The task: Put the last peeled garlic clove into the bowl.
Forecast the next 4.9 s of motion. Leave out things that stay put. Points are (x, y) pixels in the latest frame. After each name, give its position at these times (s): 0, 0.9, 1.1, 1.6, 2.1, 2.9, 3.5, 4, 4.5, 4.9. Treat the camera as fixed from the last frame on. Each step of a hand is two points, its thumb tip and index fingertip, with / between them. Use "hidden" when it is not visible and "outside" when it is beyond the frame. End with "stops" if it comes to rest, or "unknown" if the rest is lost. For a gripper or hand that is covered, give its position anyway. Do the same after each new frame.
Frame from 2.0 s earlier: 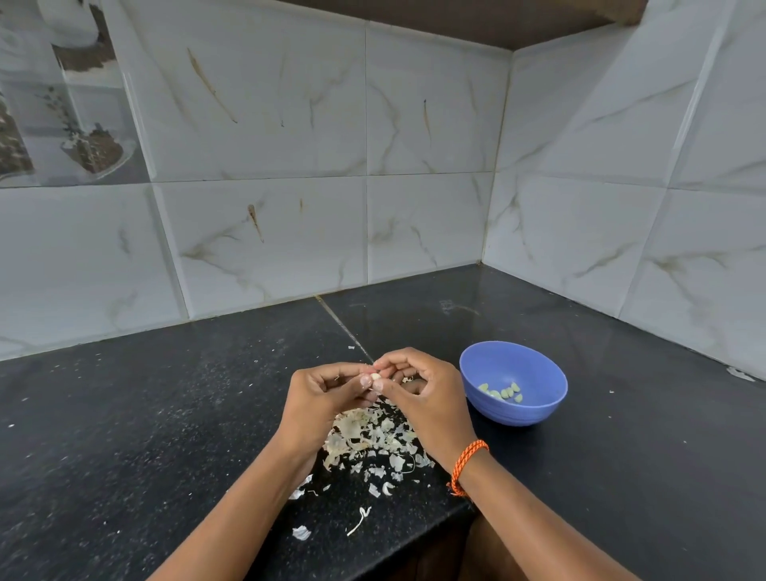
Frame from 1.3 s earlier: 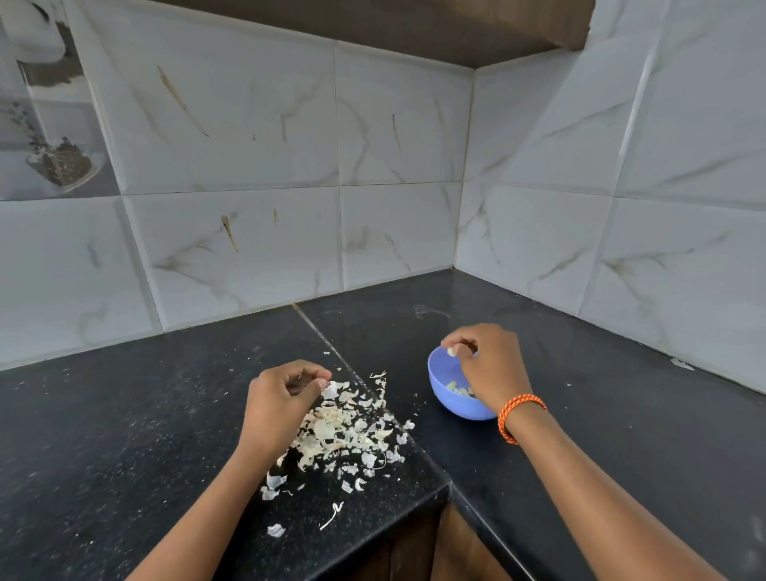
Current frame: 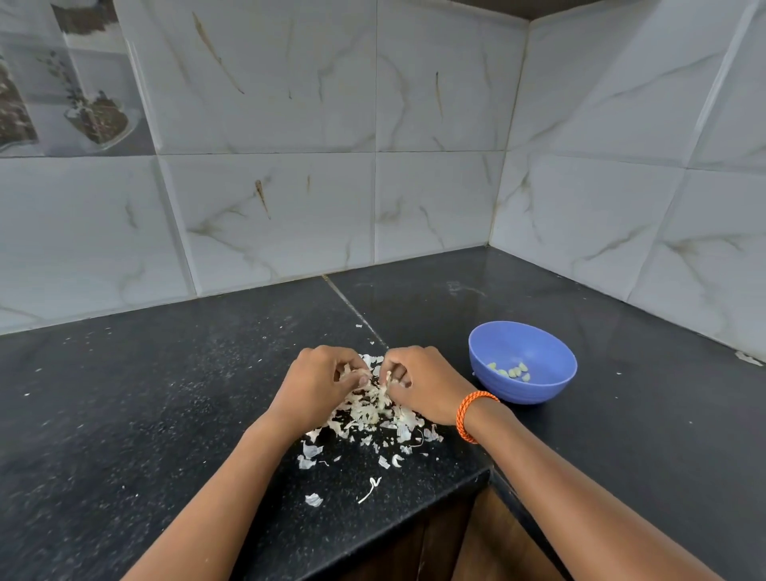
small garlic clove: hidden (394, 374) (395, 372) (389, 366) hidden hidden (388, 372) (383, 364) (386, 359) (390, 357)
left hand: (369, 375)/(366, 379) (375, 378)/(376, 376) (374, 367)/(382, 358) (386, 368)/(388, 372) (373, 363)/(374, 368) (361, 367)/(360, 372) (370, 362)/(371, 366) (380, 361)/(382, 365) (386, 356)/(385, 365) (374, 354)/(389, 367)
right hand: (392, 386)/(385, 386) (397, 369)/(393, 373) (400, 368)/(396, 364) (397, 366)/(395, 365) (406, 370)/(393, 375) (368, 412)/(363, 410) (397, 369)/(390, 374) (389, 369)/(385, 361) (394, 354)/(392, 355) (398, 355)/(395, 355)

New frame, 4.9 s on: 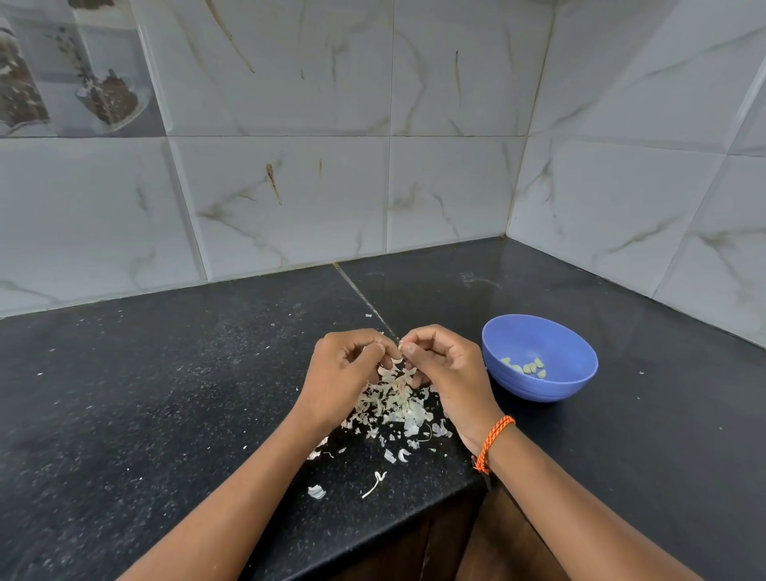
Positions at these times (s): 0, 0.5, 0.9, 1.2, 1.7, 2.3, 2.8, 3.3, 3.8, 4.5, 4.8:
left hand: (383, 344)/(398, 358) (399, 351)/(394, 356) (397, 357)/(392, 359) (399, 360)/(392, 363) (395, 351)/(393, 354) (394, 338)/(396, 348) (397, 346)/(396, 351) (387, 338)/(391, 349) (396, 349)/(401, 356) stops

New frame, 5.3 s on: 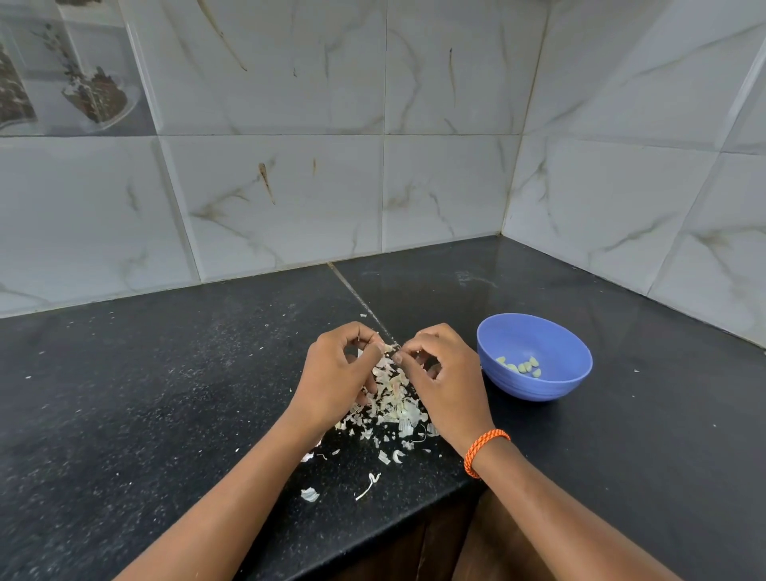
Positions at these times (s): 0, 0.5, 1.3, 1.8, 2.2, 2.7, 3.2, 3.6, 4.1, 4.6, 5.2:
left hand: (379, 343)/(382, 353) (381, 346)/(383, 355) (385, 356)/(384, 362) (385, 360)/(384, 364) (386, 352)/(385, 358) (381, 352)/(383, 359) (387, 355)/(381, 351) (392, 349)/(390, 351) (386, 347)/(387, 354) (390, 349)/(391, 354) (390, 354)/(393, 360)
right hand: (401, 350)/(402, 358) (392, 354)/(391, 353) (397, 356)/(393, 351) (400, 357)/(390, 347) (391, 357)/(389, 342) (402, 351)/(400, 339) (401, 349)/(407, 333) (398, 350)/(408, 340) (402, 349)/(407, 329) (397, 353)/(401, 333) (397, 354)/(398, 344)

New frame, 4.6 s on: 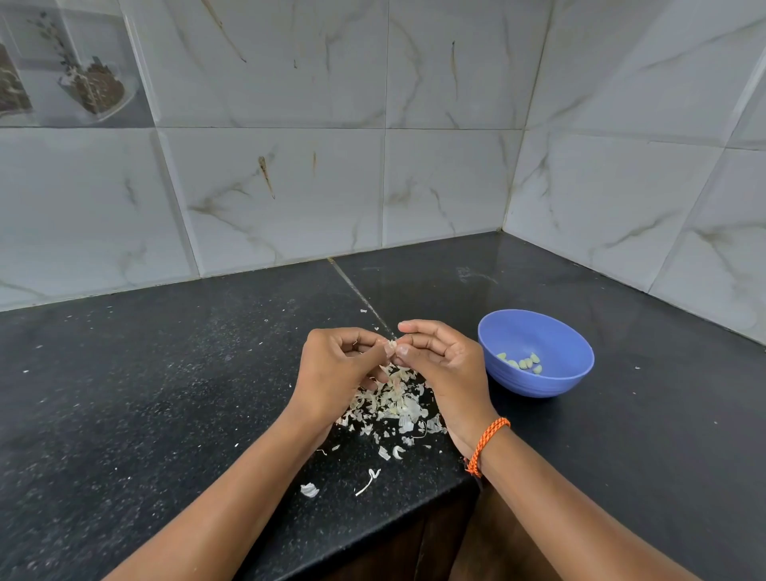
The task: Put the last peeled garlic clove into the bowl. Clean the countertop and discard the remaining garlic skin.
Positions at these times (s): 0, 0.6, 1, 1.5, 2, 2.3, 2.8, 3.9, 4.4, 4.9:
left hand: (390, 345)/(392, 350) (391, 350)/(394, 356) (392, 346)/(394, 355) (393, 339)/(390, 349) (390, 334)/(389, 342) (363, 320)/(379, 341) (381, 339)/(372, 343) (386, 337)/(361, 362) (370, 345)/(365, 361) (377, 340)/(381, 344)

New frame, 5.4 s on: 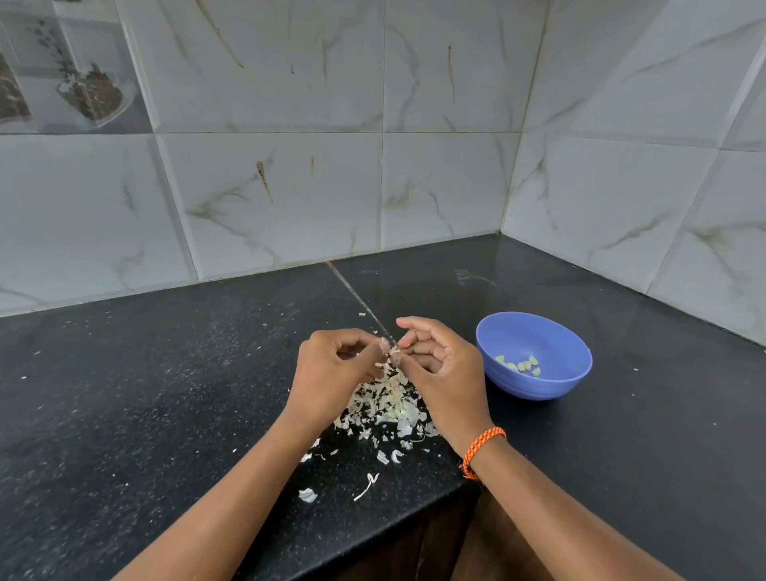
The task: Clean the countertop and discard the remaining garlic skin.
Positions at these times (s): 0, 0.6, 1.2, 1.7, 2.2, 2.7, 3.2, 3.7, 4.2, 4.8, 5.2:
small garlic clove: (394, 351) (398, 352) (401, 347) (442, 318) hidden hidden hidden hidden hidden hidden hidden
left hand: (383, 345)/(386, 353) (395, 351)/(392, 352) (386, 343)/(389, 345) (352, 348)/(380, 351) (356, 343)/(372, 351) (351, 412)/(365, 375) (351, 387)/(353, 382) (360, 366)/(373, 356) (389, 356)/(390, 363) (368, 364)/(363, 361) (381, 348)/(370, 365)
right hand: (395, 354)/(400, 322) (402, 351)/(405, 319) (406, 344)/(399, 312) (453, 312)/(440, 288) (520, 326)/(500, 324) (381, 411)/(382, 371) (384, 366)/(375, 374) (400, 349)/(394, 345) (404, 352)/(393, 353) (413, 368)/(407, 374) (417, 339)/(415, 353)

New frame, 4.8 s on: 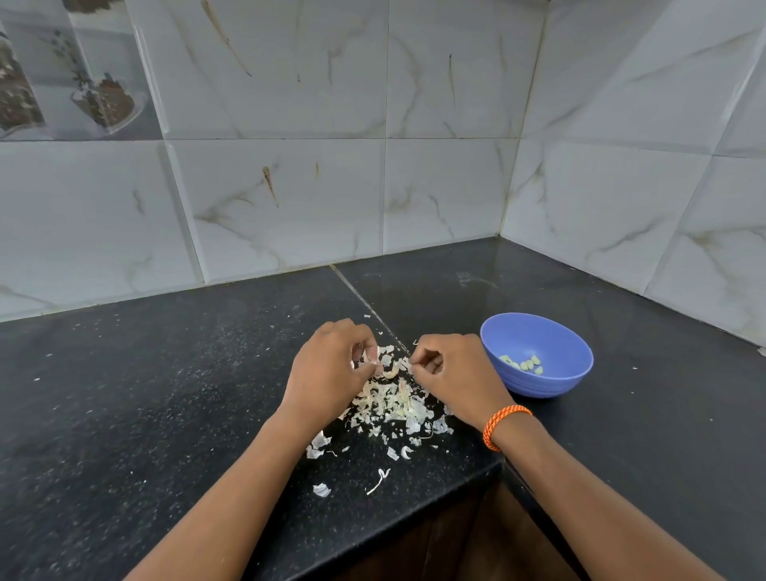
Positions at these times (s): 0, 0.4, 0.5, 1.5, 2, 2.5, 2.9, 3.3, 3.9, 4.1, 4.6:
left hand: (376, 364)/(372, 361) (389, 348)/(378, 365) (364, 338)/(380, 338) (399, 350)/(409, 345) (384, 342)/(391, 334) (399, 359)/(400, 346) (396, 358)/(405, 344) (406, 357)/(411, 344) (406, 351)/(408, 342) stops
right hand: (420, 367)/(414, 373) (423, 340)/(422, 352) (420, 374)/(415, 386) (408, 344)/(403, 352) (413, 342)/(408, 343) (400, 351)/(400, 350) (406, 352)/(401, 354) (413, 354)/(407, 356) (410, 350)/(407, 356) (410, 346)/(404, 352) (407, 342)/(404, 351)

